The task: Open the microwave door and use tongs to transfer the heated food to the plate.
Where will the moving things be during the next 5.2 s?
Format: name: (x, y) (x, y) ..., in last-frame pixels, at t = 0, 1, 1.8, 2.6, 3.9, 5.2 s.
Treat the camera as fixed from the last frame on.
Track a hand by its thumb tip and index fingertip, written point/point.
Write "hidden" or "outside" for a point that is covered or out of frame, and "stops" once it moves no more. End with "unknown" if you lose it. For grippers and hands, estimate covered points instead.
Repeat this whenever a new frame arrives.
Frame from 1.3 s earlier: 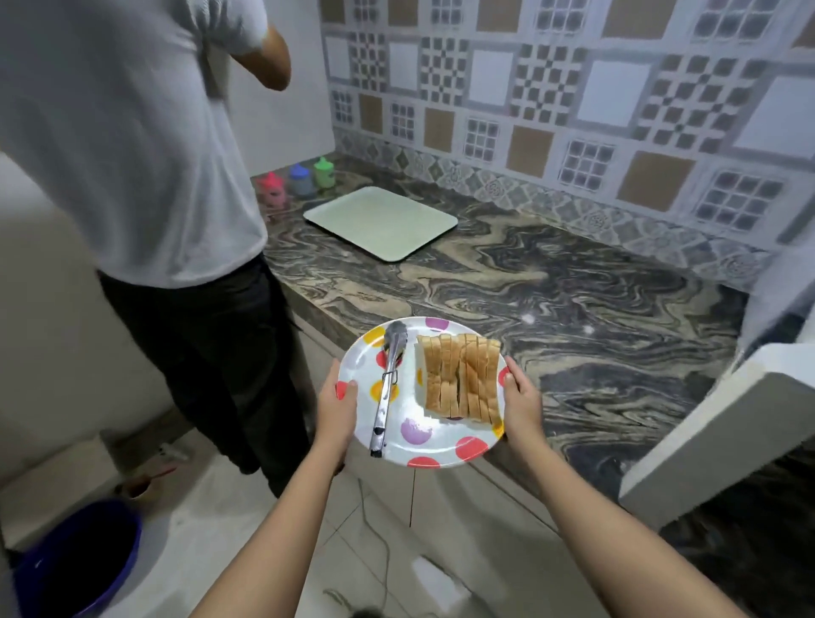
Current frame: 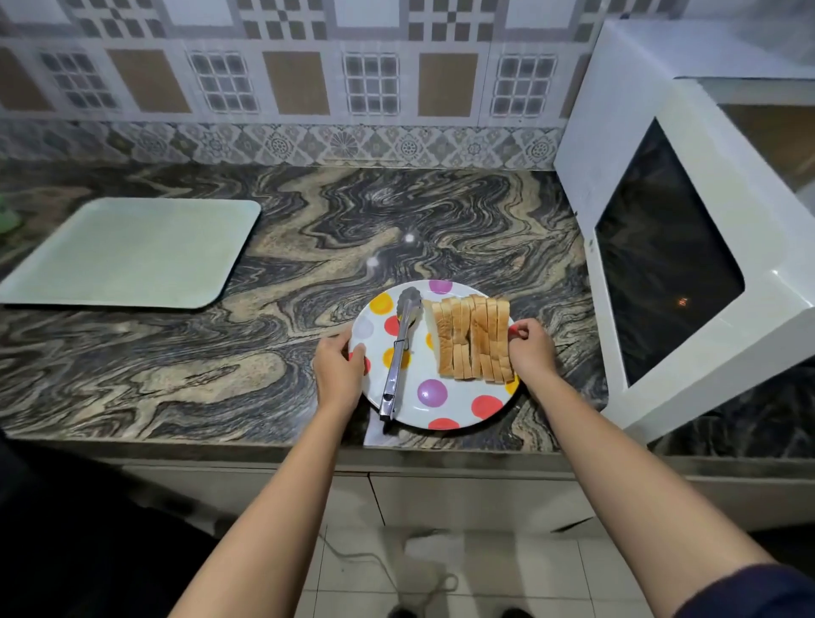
polka-dot plate with sliced bread and tongs: (434, 356) (437, 339) (409, 338) stops
white microwave door with dark window: (675, 261) (675, 261) (675, 261) (743, 284) (758, 185) (738, 181)
left hand: (361, 346)/(362, 330) (350, 371)/(349, 353) (490, 354)/(516, 329) outside outside outside
right hand: (521, 341)/(511, 332) (536, 370)/(530, 350) (754, 372)/(714, 331) outside outside outside

